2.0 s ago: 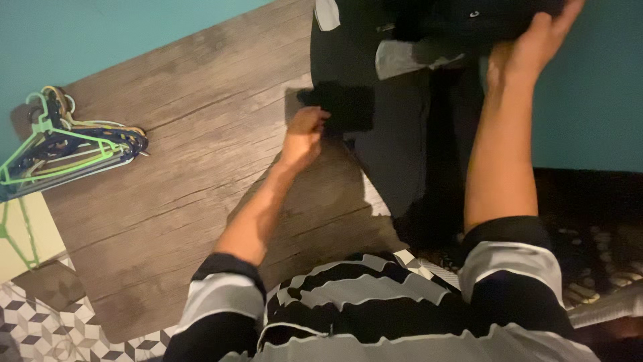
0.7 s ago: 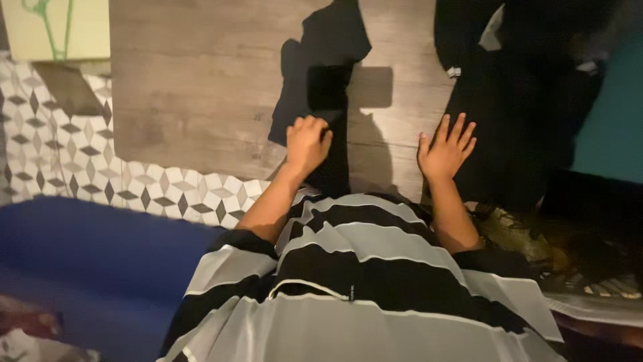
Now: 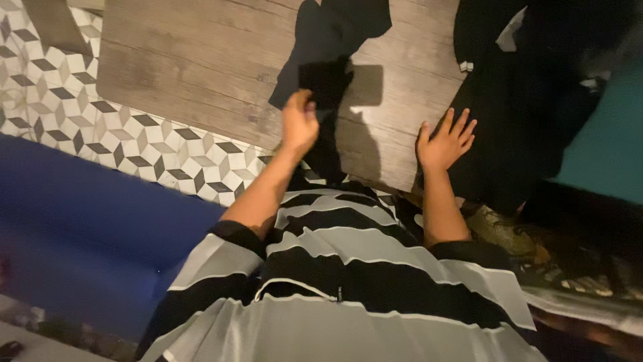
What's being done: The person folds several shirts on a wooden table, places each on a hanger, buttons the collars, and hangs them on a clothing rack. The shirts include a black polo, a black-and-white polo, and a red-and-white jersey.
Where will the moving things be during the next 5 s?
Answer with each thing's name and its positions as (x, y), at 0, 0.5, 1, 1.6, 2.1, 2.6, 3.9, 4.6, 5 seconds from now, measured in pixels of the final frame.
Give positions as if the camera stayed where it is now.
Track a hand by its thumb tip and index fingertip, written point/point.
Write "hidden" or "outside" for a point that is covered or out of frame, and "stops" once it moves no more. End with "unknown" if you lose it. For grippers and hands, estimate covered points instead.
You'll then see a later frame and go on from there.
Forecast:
black polo shirt: (327, 70) (263, 131) (151, 218) (203, 161) (249, 167) (285, 48) (297, 81) stops
left hand: (312, 102)/(309, 91) (182, 184)/(195, 170) outside (21, 158)/(2, 147) (98, 151)/(95, 143) outside (200, 29)/(184, 15) outside outside
right hand: (426, 124)/(452, 109) (308, 114)/(303, 88) (198, 199)/(191, 180) (246, 212)/(253, 209) (320, 204)/(320, 207) outside (376, 45)/(403, 32) outside outside

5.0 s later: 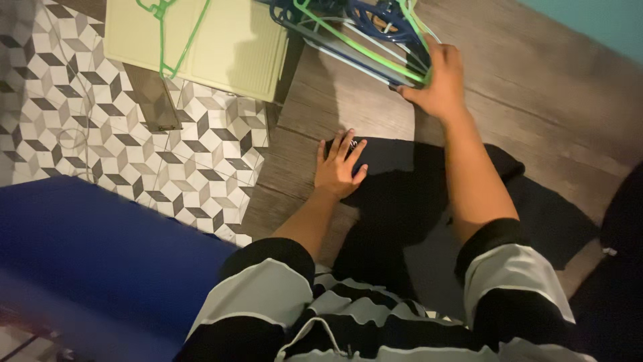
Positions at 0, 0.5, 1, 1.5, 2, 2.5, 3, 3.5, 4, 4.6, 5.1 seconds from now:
black polo shirt: (427, 221) (427, 221) (427, 221) (427, 221) (427, 221) (427, 221) (427, 221) (442, 219) (447, 227) (443, 229) (438, 222)
dark blue plastic hanger: (352, 30) (394, 37) (476, 36) (501, 48) (519, 77) (520, 132) (536, 195) (513, 187) (458, 173) (461, 180) (463, 174)
light green plastic hanger: (377, 30) (430, 32) (465, 35) (491, 36) (512, 66) (521, 120) stops
left hand: (363, 167)/(363, 141) (363, 166)/(363, 140) (364, 167)/(364, 142) (366, 167)/(365, 143) (366, 169)/(365, 144) (371, 168)/(370, 143) (442, 172)/(462, 160) (474, 169)/(481, 165) (507, 188)/(503, 170) (503, 183)/(510, 173) (492, 174)/(495, 165)
right hand: (402, 91)/(427, 34) (437, 111)/(503, 52) (496, 107)/(502, 72) (532, 127)/(503, 97) (559, 158)/(511, 130) (532, 234)/(597, 210) (578, 282)/(633, 263) (571, 256)/(613, 226) (506, 239)/(539, 210) (538, 219)/(529, 200) (528, 206)/(532, 203)

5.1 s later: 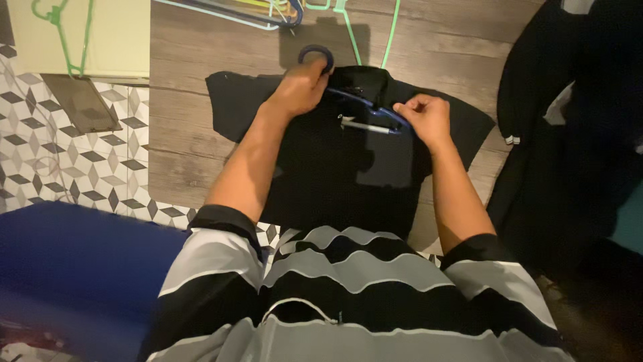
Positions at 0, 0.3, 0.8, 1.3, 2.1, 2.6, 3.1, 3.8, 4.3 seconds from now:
dark blue plastic hanger: (337, 97) (341, 99) (332, 90) (339, 88) (357, 85) (346, 83) stops
left hand: (327, 77)/(329, 67) (324, 76)/(330, 68) (314, 69)/(314, 61) (333, 73)/(329, 59) (285, 83)/(277, 80) (277, 142)/(261, 119) (307, 179)/(302, 155) (348, 205)/(355, 184) (329, 80)/(320, 60)
right hand: (395, 109)/(401, 106) (386, 128)/(373, 108) (409, 133)/(413, 130) (369, 120)/(370, 108) (377, 93)/(380, 86) (433, 132)/(450, 110) (387, 107)/(393, 96) (380, 74)/(382, 63) (416, 86)/(422, 82)

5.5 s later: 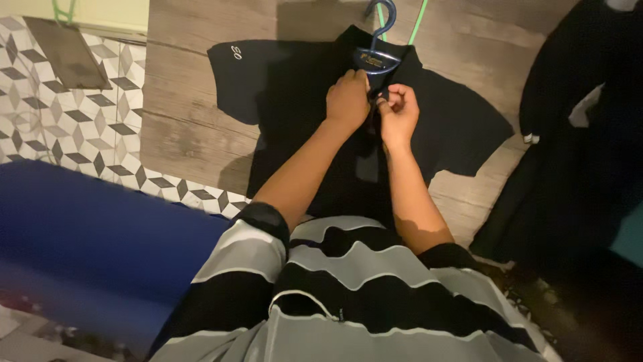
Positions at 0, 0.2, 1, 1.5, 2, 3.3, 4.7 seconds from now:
left hand: (365, 93)/(362, 86) (367, 88)/(367, 88) (371, 89)/(371, 88) (373, 88)/(372, 85) (370, 86)/(369, 81) (360, 125)/(358, 124) (367, 112)/(363, 113)
right hand: (380, 99)/(389, 88) (377, 99)/(388, 87) (374, 93)/(389, 86) (376, 91)/(389, 81) (377, 92)/(395, 86) (371, 125)/(372, 122) (361, 126)/(364, 121)

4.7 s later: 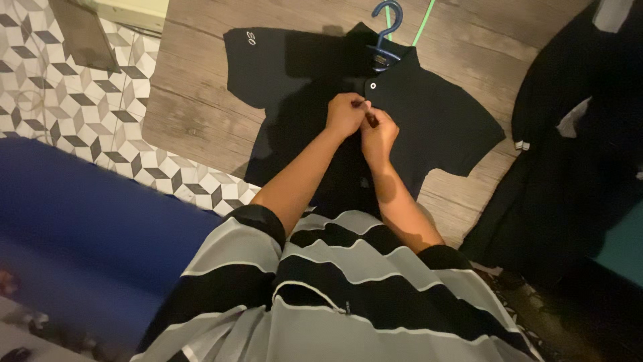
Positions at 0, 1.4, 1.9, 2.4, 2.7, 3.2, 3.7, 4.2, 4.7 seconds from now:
black polo shirt: (354, 139) (357, 137) (351, 147) (322, 207) (283, 288) outside outside outside outside
dark blue plastic hanger: (380, 52) (378, 56) (379, 73) (376, 151) (345, 233) (303, 320) outside outside outside
left hand: (368, 102)/(365, 103) (313, 59)/(313, 44) (309, 77)/(302, 60) (252, 150)/(245, 140) (203, 242)/(191, 232) (159, 318)/(137, 308) outside/(189, 361) outside outside
right hand: (362, 112)/(365, 108) (423, 90)/(425, 77) (419, 109)/(429, 96) (435, 197)/(441, 187) (395, 296)/(405, 293) outside outside outside outside

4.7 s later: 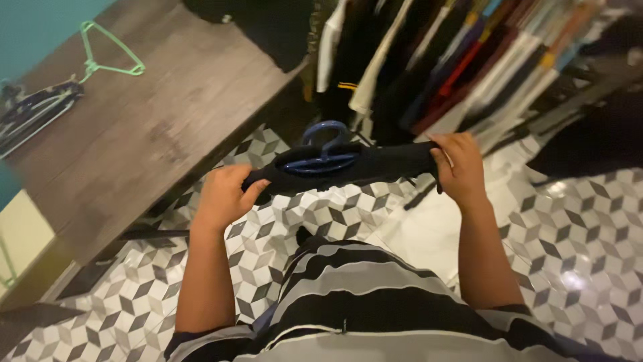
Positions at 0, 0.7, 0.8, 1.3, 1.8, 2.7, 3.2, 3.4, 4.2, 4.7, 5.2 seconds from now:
black polo shirt: (342, 169) (480, 241) (487, 241) (503, 210) (505, 160) (552, 102) (555, 91) (558, 88) (575, 78) (592, 74) (571, 81)
dark blue plastic hanger: (321, 159) (484, 214) (493, 212) (505, 194) (528, 147) (591, 37) (602, 24) (602, 19) (613, 16) (622, 21) (622, 21)
left hand: (267, 183)/(250, 181) (432, 231)/(411, 229) (441, 231)/(419, 229) (454, 219)/(434, 217) (484, 213)/(469, 198) (519, 159)/(503, 144) (510, 152)/(500, 148) (509, 149)/(499, 146) (534, 134)/(513, 127) (565, 107)/(556, 92) (537, 115)/(528, 109)
right hand: (433, 150)/(431, 137) (526, 262)/(551, 248) (525, 263)/(545, 249) (496, 215)/(507, 201) (505, 170)/(521, 154) (570, 65)/(602, 39) (588, 40)/(623, 7) (589, 37)/(631, 1) (580, 51)/(621, 14) (596, 70)/(630, 34) (583, 116)/(586, 115)

